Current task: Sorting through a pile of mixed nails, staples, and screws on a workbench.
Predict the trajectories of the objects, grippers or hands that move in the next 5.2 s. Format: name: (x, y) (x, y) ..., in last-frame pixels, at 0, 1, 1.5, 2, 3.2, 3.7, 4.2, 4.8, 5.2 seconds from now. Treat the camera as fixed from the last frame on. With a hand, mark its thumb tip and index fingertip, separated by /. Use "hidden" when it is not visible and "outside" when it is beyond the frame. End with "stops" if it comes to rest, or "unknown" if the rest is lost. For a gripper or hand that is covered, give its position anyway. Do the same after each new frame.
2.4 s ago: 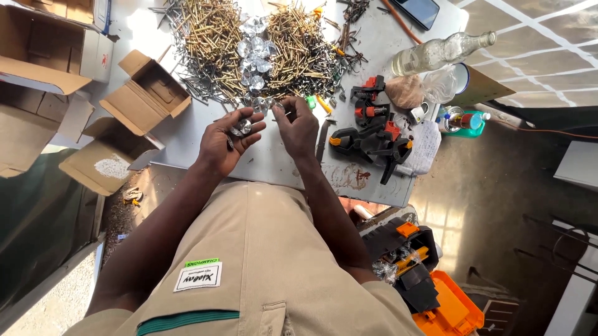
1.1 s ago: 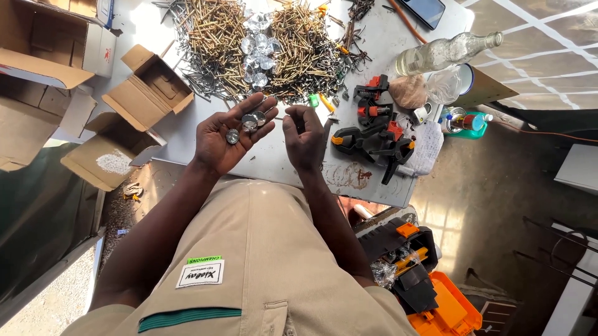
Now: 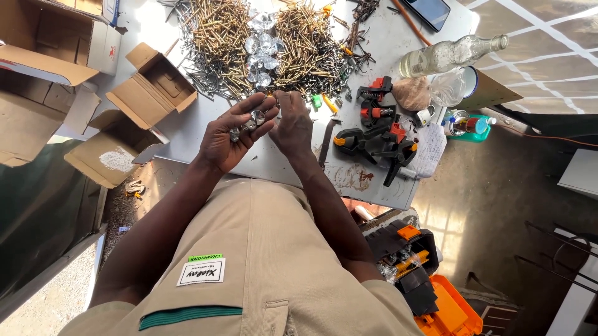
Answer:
handful of shiny silver caps: (248, 125) (241, 124) (219, 127) (234, 133) (233, 134) (236, 134) (235, 140) (228, 139) (228, 131)
left hand: (246, 119)/(260, 96) (234, 120)/(257, 94) (213, 114)/(227, 105) (232, 112)/(246, 120) (230, 113)/(244, 121) (230, 112)/(246, 121) (234, 110)/(236, 133) (230, 109)/(236, 126) (221, 108)/(238, 114)
right hand: (275, 119)/(273, 96) (273, 114)/(270, 101) (273, 112)/(277, 103) (269, 110)/(277, 102) (271, 113)/(269, 108) (260, 117)/(258, 112) (306, 109)/(306, 105) (246, 105)/(254, 92) (235, 107)/(239, 108)

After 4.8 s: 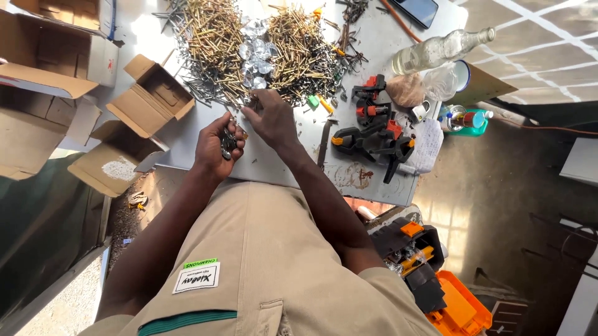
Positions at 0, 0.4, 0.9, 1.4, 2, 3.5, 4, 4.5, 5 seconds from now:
left hand: (228, 113)/(235, 130) (220, 113)/(236, 118) (223, 112)/(239, 118) (222, 113)/(235, 121) (225, 115)/(236, 121) (229, 113)/(237, 116) (230, 112)/(241, 116) (228, 112)/(241, 118) (231, 112)/(246, 112)
right hand: (244, 109)/(251, 96) (233, 111)/(237, 112) (253, 94)/(255, 93) (253, 96)/(254, 87) (241, 79)/(244, 68) (251, 84)/(253, 78) (266, 83)/(269, 84) (262, 113)/(275, 107) (244, 104)/(254, 106)

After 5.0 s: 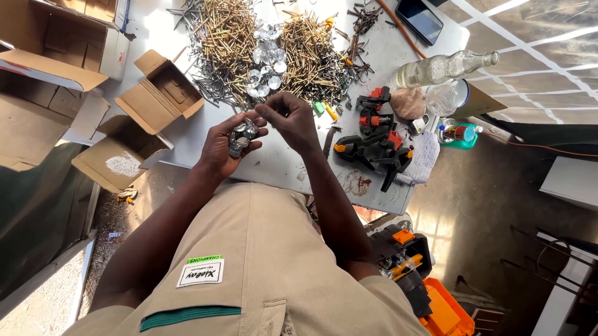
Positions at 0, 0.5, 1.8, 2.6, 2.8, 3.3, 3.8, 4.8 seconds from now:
left hand: (242, 114)/(256, 115) (235, 121)/(247, 116) (229, 112)/(244, 124) (229, 113)/(243, 126) (229, 113)/(243, 125) (237, 113)/(254, 117) (232, 115)/(247, 123) (232, 118)/(250, 119)
right hand: (257, 107)/(266, 110) (261, 99)/(261, 95) (253, 88)/(255, 76) (258, 84)/(264, 71) (268, 80)/(266, 79) (250, 112)/(256, 104) (278, 85)/(277, 84) (262, 101)/(262, 93)

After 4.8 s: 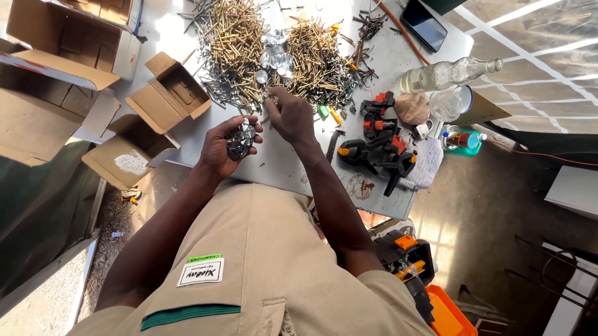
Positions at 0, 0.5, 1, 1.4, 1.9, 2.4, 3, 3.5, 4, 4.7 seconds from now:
handful of shiny silver caps: (240, 140) (242, 144) (230, 138) (229, 137) (229, 141) (214, 141) (215, 140) (206, 138) (242, 149) (229, 150)
left hand: (239, 117)/(256, 119) (241, 115)/(255, 119) (230, 114)/(241, 121) (227, 109)/(240, 119) (235, 113)/(243, 120) (215, 117)/(225, 125) (216, 115)/(225, 121) (204, 111)/(216, 117) (246, 110)/(256, 130) (238, 128)/(232, 131)
right hand: (269, 102)/(269, 93) (246, 125)/(245, 123) (262, 84)/(269, 76) (245, 110)/(248, 107) (234, 134)/(232, 128) (231, 176)/(222, 171) (227, 176)/(229, 180) (217, 176)/(229, 170) (244, 131)/(251, 130) (270, 67)/(271, 58)

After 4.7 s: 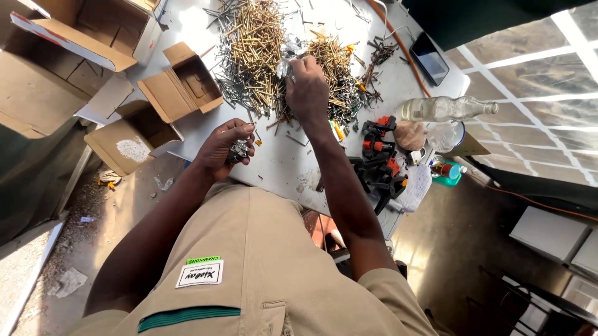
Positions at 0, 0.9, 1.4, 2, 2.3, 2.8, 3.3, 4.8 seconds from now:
handful of shiny silver caps: (239, 150) (239, 147) (235, 150) (232, 152) (239, 152) (236, 151) (253, 129) (335, 172)
small bunch of silver caps: (292, 75) (297, 98) (309, 108) (304, 107) (307, 108) (312, 108) hidden hidden
left hand: (252, 130)/(245, 132) (254, 125)/(251, 132) (251, 126)/(247, 134) (247, 127)/(243, 134) (258, 133)/(252, 135) (251, 127)/(249, 133) (260, 105)/(268, 107) (388, 203)/(385, 217)
right hand: (288, 76)/(291, 67) (285, 98)/(289, 96) (308, 99)/(307, 97) (300, 94)/(302, 95) (284, 72)/(289, 77) (319, 92)/(311, 93) (292, 102)/(283, 116) (365, 167)/(361, 162)

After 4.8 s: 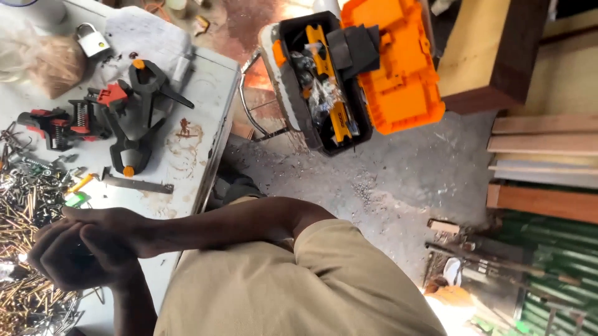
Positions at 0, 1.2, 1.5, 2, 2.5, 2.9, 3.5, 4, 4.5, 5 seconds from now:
handful of shiny silver caps: (82, 248) (322, 95) (323, 94) (323, 92) (323, 92) (323, 92) (323, 92) hidden hidden hidden
few small silver caps: hidden hidden hidden hidden (78, 270) (78, 270) (66, 266) (56, 262) (78, 302) (102, 297)
left hand: (69, 221)/(86, 229) (334, 73)/(331, 78) (332, 70)/(328, 71) (311, 106)/(310, 101) (160, 263)/(167, 245) (76, 298)/(77, 286) (39, 272)/(27, 279) (37, 281)/(35, 281) outside outside
right hand: (64, 207)/(44, 234) (337, 79)/(325, 85) (336, 57)/(334, 59) (349, 67)/(346, 66) (197, 157)/(196, 152) (47, 275)/(63, 266) (69, 221)/(78, 222) (50, 299)/(58, 296) (22, 325)/(26, 322) outside

